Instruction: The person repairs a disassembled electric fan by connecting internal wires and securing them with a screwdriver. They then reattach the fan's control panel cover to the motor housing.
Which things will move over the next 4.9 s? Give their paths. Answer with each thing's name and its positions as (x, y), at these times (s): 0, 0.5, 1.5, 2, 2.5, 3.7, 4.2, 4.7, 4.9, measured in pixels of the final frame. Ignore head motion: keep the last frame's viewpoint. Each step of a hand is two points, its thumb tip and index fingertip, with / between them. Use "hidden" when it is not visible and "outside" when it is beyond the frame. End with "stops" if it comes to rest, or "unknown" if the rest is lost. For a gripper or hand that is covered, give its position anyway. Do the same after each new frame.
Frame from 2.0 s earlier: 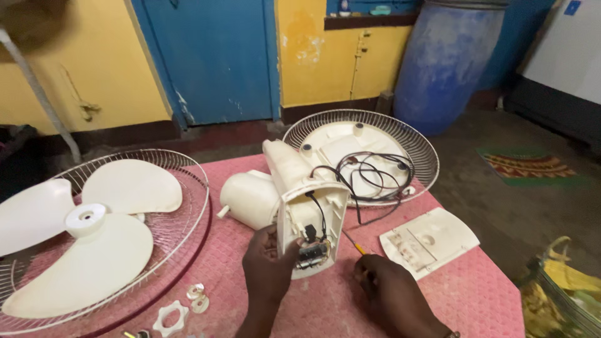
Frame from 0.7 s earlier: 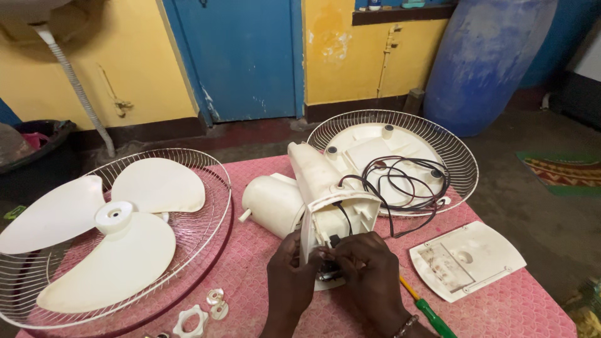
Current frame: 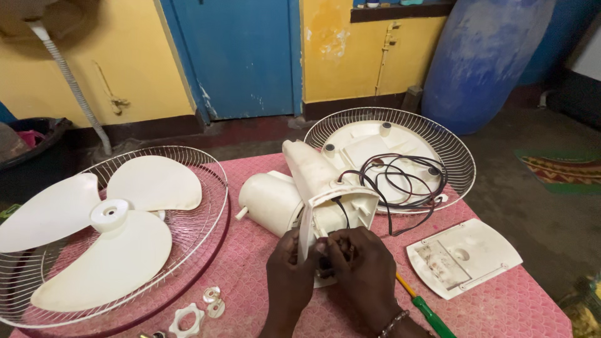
right hand: (328, 242)/(334, 240) (327, 242)/(336, 239) (334, 234)/(324, 218) (330, 233)/(330, 222) (324, 232)/(324, 233) (343, 241)/(340, 236) (339, 244)/(337, 238) stops

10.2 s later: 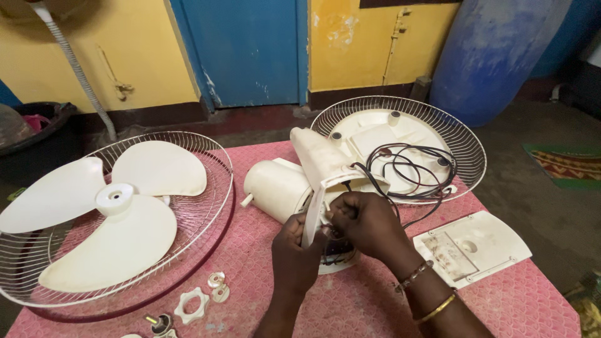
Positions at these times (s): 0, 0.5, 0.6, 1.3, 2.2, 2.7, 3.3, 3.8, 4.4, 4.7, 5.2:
right hand: (329, 217)/(335, 217) (329, 218)/(333, 219) (330, 218)/(333, 219) (329, 233)/(338, 226) (327, 231)/(337, 226) (324, 231)/(340, 229) (325, 232)/(340, 231) (329, 231)/(335, 227) (332, 228)/(334, 223) (328, 230)/(334, 226) (328, 231)/(338, 229)

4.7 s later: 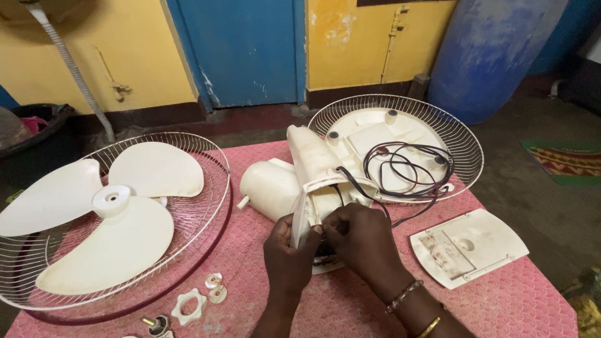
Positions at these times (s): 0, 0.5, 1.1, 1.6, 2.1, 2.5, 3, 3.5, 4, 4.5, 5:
right hand: (324, 230)/(330, 226) (324, 230)/(335, 229) (330, 226)/(331, 225) (329, 220)/(334, 220) (327, 218)/(330, 213) (327, 219)/(330, 212) (329, 219)/(333, 216) (331, 220)/(332, 216) (330, 222)/(334, 220) (332, 224)/(334, 222) (401, 270)/(404, 272)

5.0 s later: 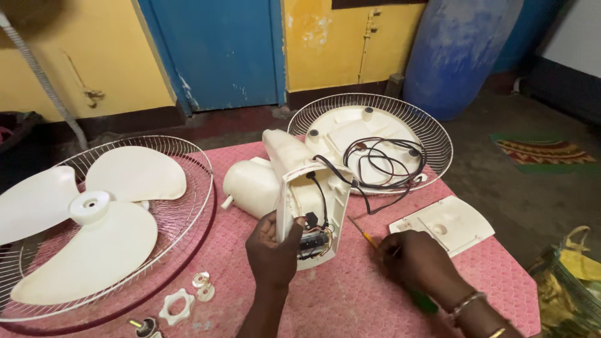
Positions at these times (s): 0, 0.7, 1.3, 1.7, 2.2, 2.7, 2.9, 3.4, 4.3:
right hand: (380, 256)/(383, 258) (346, 236)/(347, 229) (312, 227)/(314, 224) (312, 226)/(315, 225) (311, 227)/(312, 219) (310, 226)/(317, 221) (312, 227)/(316, 223) stops

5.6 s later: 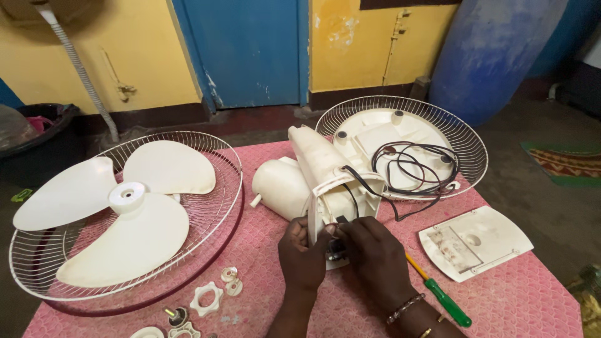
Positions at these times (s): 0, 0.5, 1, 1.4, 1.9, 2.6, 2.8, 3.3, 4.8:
green and yellow screwdriver: (427, 279) (427, 279) (422, 273) (451, 283) (405, 281) (408, 295) (407, 296) (407, 298) (395, 298)
right hand: (343, 234)/(343, 226) (342, 231)/(344, 225) (425, 278)/(431, 277) (455, 289)/(454, 276) (404, 294)/(411, 272) (407, 307)/(415, 289) (405, 307)/(414, 289) (405, 309)/(414, 290) (395, 313)/(413, 309)

